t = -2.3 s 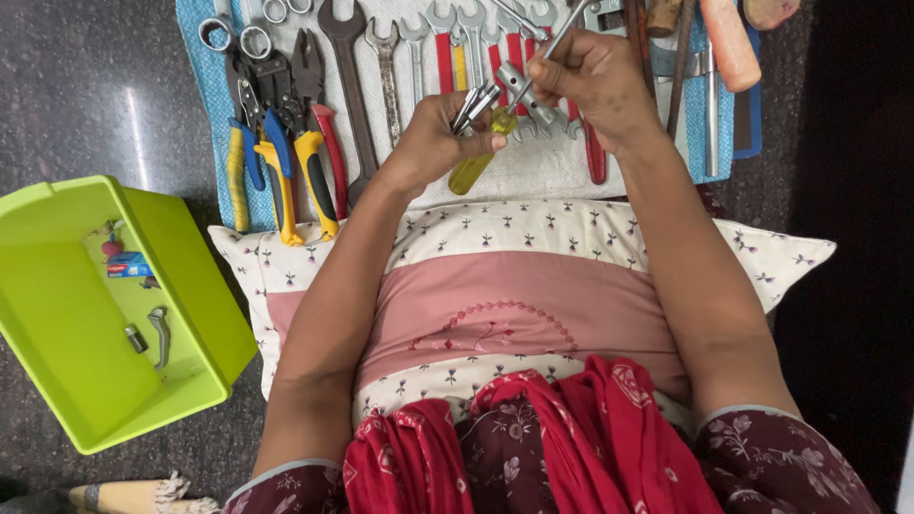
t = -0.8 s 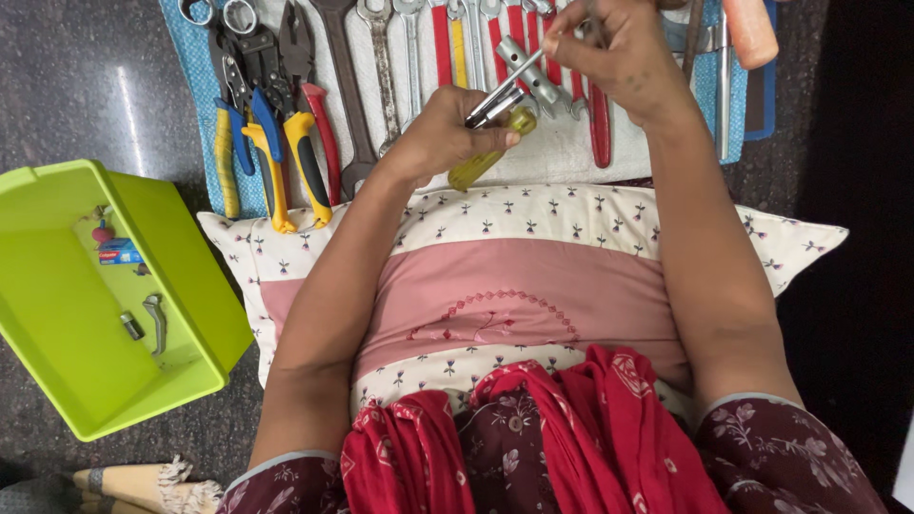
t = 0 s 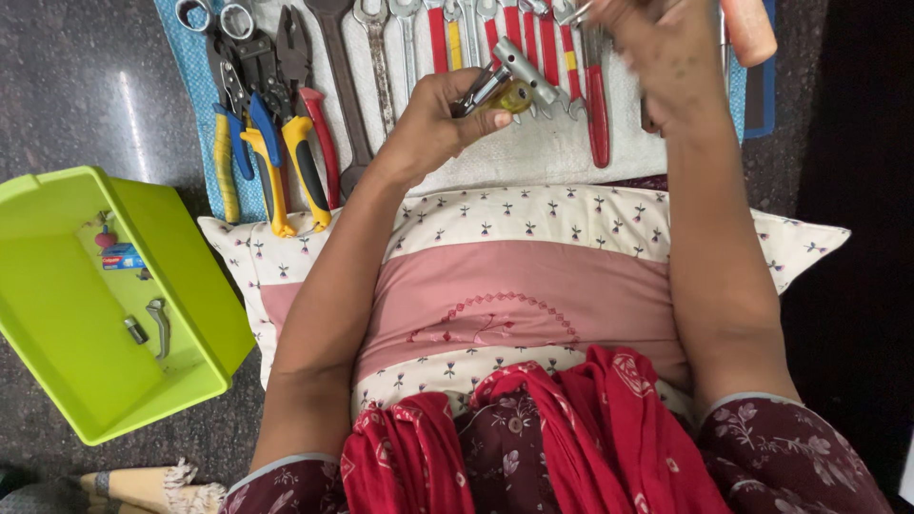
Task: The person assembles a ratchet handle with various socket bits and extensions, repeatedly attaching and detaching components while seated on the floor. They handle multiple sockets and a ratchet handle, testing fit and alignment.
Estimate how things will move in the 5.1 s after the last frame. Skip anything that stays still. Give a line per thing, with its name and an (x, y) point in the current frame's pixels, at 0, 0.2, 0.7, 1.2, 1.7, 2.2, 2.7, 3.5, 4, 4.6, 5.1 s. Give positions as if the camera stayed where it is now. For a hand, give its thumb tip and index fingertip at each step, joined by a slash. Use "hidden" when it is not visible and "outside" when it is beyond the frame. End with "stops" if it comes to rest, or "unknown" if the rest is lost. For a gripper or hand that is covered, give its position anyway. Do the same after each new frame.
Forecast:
translucent yellow screwdriver handle: (511, 97) (506, 83) (499, 69) (497, 65) (497, 70) (499, 73) (514, 90) (513, 80) (506, 109) (488, 72) outside
steel screwdriver blade: (557, 39) (572, 28) (569, 22) (566, 15) (565, 22) (543, 47) (557, 38) (537, 35) (546, 16) outside outside
socket shaft with yellow band: (483, 89) (478, 78) (471, 69) (469, 63) (473, 65) (483, 68) (492, 83) (487, 73) (492, 75) (452, 84) (420, 55)
thin dark metal rod: hidden hidden (458, 73) (454, 72) (456, 75) (462, 76) (475, 88) hidden hidden hidden (412, 94)
left hand: (511, 118)/(506, 109) (506, 106)/(507, 87) (504, 93)/(498, 77) (508, 89)/(497, 65) (507, 92)/(495, 71) (513, 97)/(500, 74) (524, 110)/(518, 80) (521, 100)/(509, 85) (525, 104)/(514, 90) (457, 36)/(472, 37) (411, 17)/outside

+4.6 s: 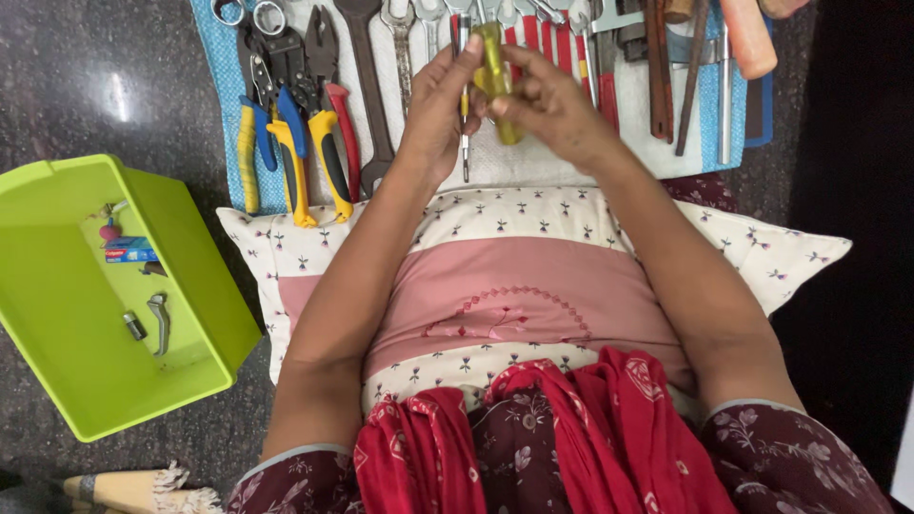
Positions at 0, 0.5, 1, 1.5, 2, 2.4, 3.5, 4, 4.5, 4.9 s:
translucent yellow screwdriver handle: (498, 83) (585, 9) (556, 25) (598, 33) (606, 34) (581, 44) (584, 32) outside (636, 22) hidden
steel screwdriver blade: (481, 11) outside outside (470, 7) (475, 10) (466, 15) outside hidden hidden hidden
socket shaft with yellow band: (464, 93) (435, 64) (395, 18) outside outside (390, 1) (354, 5) hidden hidden hidden
thin dark metal rod: hidden (426, 101) (432, 120) (395, 103) (394, 105) (395, 87) (405, 84) (424, 85) (424, 77) (424, 71)
left hand: (471, 48)/(484, 50) (430, 28)/outside (400, 3)/(448, 5) outside outside outside outside (427, 45)/(418, 11) (486, 26)/outside (543, 25)/(554, 12)
right hand: (496, 107)/(497, 48) (604, 2)/(586, 1) (587, 28)/(559, 16) (610, 51)/(601, 19) (604, 56)/(601, 19) (571, 70)/(577, 25) (584, 54)/(578, 18) outside outside outside

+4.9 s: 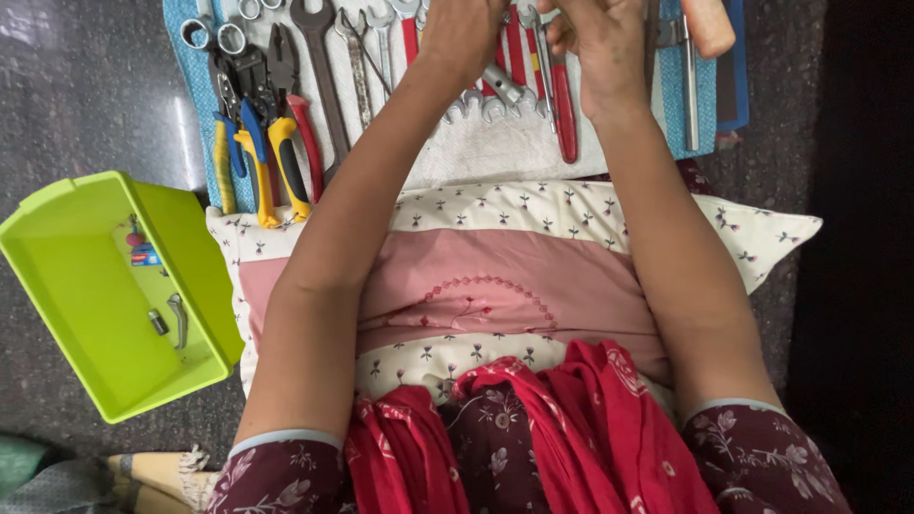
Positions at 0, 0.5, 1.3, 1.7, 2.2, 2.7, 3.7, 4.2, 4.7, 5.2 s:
translucent yellow screwdriver handle: hidden hidden outside (449, 31) (440, 32) outside outside outside outside outside
chrome socket shaft: hidden hidden hidden outside outside outside (434, 17) stops
slim steel socket shaft: (544, 71) (544, 71) (544, 71) (544, 71) (544, 71) (544, 71) (540, 78) (522, 39) (357, 7) (411, 18)
left hand: (487, 20)/(497, 5) (481, 15)/(491, 3) outside outside outside outside (546, 81)/(518, 60) (534, 56)/(514, 56) outside (434, 34)/(417, 36)
right hand: outside outside outside (448, 51)/(447, 5) (434, 53)/(439, 7) (496, 4)/outside outside outside outside outside

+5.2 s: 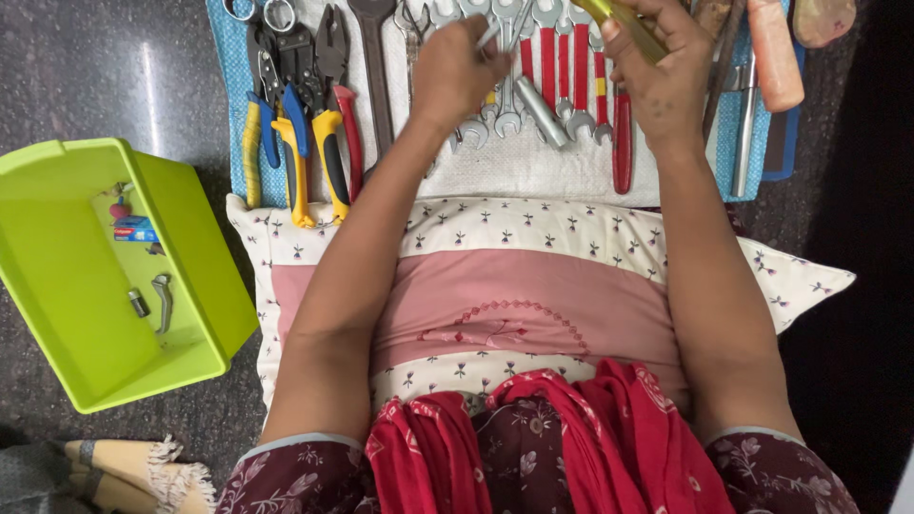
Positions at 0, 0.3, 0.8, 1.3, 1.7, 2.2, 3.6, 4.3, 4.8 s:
translucent yellow screwdriver handle: (621, 21) (632, 28) (628, 18) (624, 23) (619, 22) (621, 17) (566, 54) (625, 30) (634, 49)
steel screwdriver blade: hidden hidden hidden hidden hidden hidden (494, 11) (533, 16) (564, 21)
chrome socket shaft: (518, 26) (518, 26) (503, 30) (494, 18) (493, 12) (489, 17) outside (285, 23) (475, 5)
slim steel socket shaft: (487, 34) (500, 47) (490, 46) (459, 28) (458, 6) (455, 13) outside outside (468, 2)
left hand: (506, 53)/(488, 52) (505, 72)/(485, 68) (499, 62)/(485, 70) (485, 5)/(491, 3) (488, 8)/(497, 2) (487, 1)/(496, 1) outside outside outside/(501, 15)
right hand: (609, 23)/(612, 8) (613, 21)/(616, 14) (631, 26)/(618, 0) (639, 22)/outside (638, 23)/(616, 4) (628, 19)/(615, 7) (582, 64)/(567, 50) (624, 43)/(609, 34) (607, 47)/(603, 24)

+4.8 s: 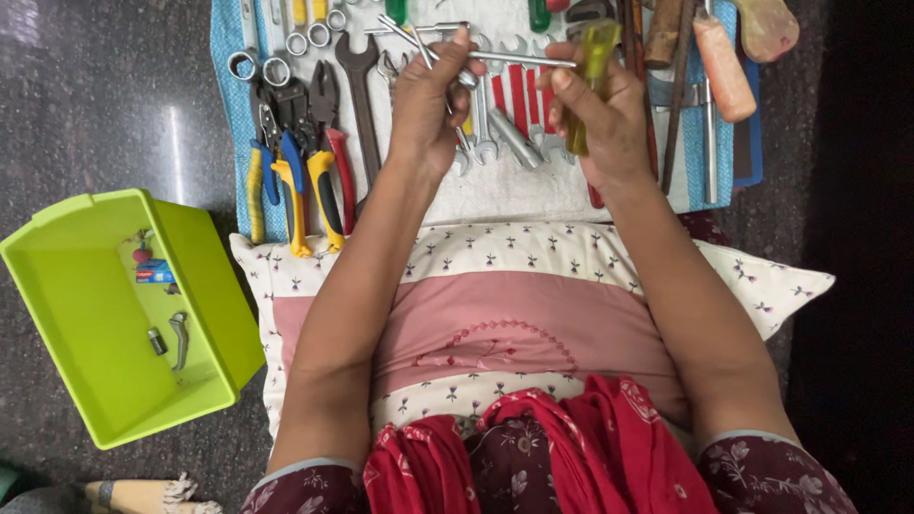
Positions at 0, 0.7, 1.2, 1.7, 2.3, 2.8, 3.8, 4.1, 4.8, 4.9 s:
translucent yellow screwdriver handle: (588, 79) (590, 82) (528, 104) (558, 92) (541, 88) (534, 105) stops
steel screwdriver blade: (521, 59) (537, 110) (519, 170) (516, 150) (477, 63) (463, 59) (477, 75) (475, 67) (409, 66) (406, 61)
chrome socket shaft: (436, 54) (503, 140) (464, 95) (472, 84) (410, 64) (404, 55) (432, 58) hidden hidden hidden
slim steel socket shaft: (426, 54) (487, 85) (410, 65) hidden hidden (392, 35) (421, 52) (419, 67) (414, 94) (413, 98)
left hand: (461, 37)/(465, 58) (513, 78)/(525, 105) (427, 31)/(457, 39) (502, 77)/(502, 94) (441, 38)/(448, 49) (435, 39)/(439, 47) (478, 61)/(472, 67) (433, 43)/(430, 43) (440, 67)/(442, 77) (430, 57)/(439, 69)
right hand: (562, 79)/(557, 58) (558, 67)/(566, 72) (499, 133)/(509, 114) (519, 98)/(527, 99) (523, 104)/(515, 95) (511, 127)/(516, 123) (510, 125)/(516, 82) (512, 119)/(512, 91) (512, 121)/(519, 101) (511, 121)/(519, 102)

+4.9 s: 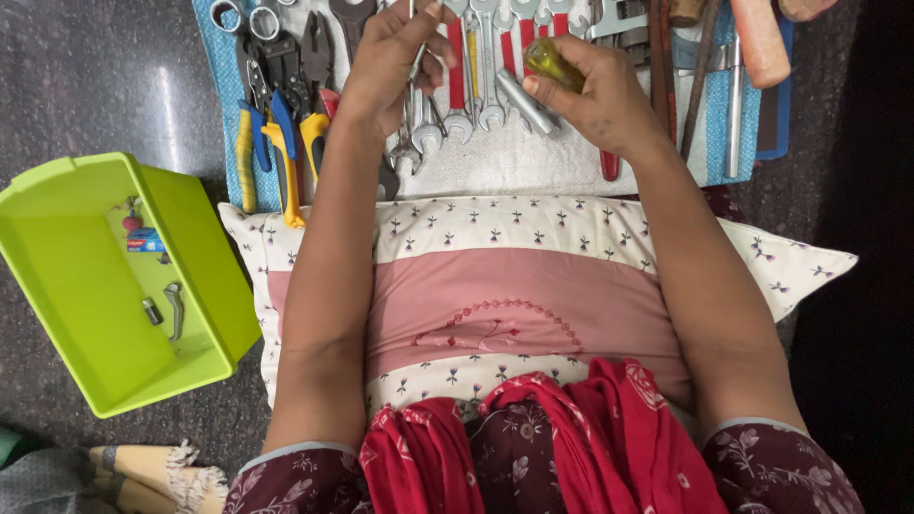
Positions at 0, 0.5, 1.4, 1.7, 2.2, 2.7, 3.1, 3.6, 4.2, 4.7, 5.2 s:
translucent yellow screwdriver handle: (553, 64) (564, 53) (563, 54) (550, 67) (552, 70) (543, 80) (546, 105) (555, 89) (559, 65) (575, 100) (568, 87)
steel screwdriver blade: (413, 14) (448, 66) (446, 100) (454, 119) (465, 113) hidden hidden hidden hidden hidden hidden
slim steel socket shaft: (420, 57) (473, 52) (458, 62) (463, 81) (467, 71) (508, 33) (528, 59) (522, 34) (509, 22) (527, 22) (523, 24)
left hand: (439, 10)/(449, 24) (475, 38)/(491, 50) (472, 35)/(482, 65) (476, 56)/(488, 90) (485, 41)/(500, 84) (485, 14)/(488, 28) (534, 36)/(525, 36) (538, 47)/(520, 43) (533, 30)/(524, 24) (543, 31)/(535, 33) outside/(474, 18)
right hand: (526, 85)/(535, 64) (533, 73)/(539, 50) (538, 72)/(545, 32) (532, 89)/(529, 52) (532, 92)/(525, 54) (524, 107)/(504, 67) (541, 121)/(525, 95) (558, 112)/(533, 80) (555, 97)/(544, 51) (566, 96)/(546, 76) (545, 75)/(528, 67)

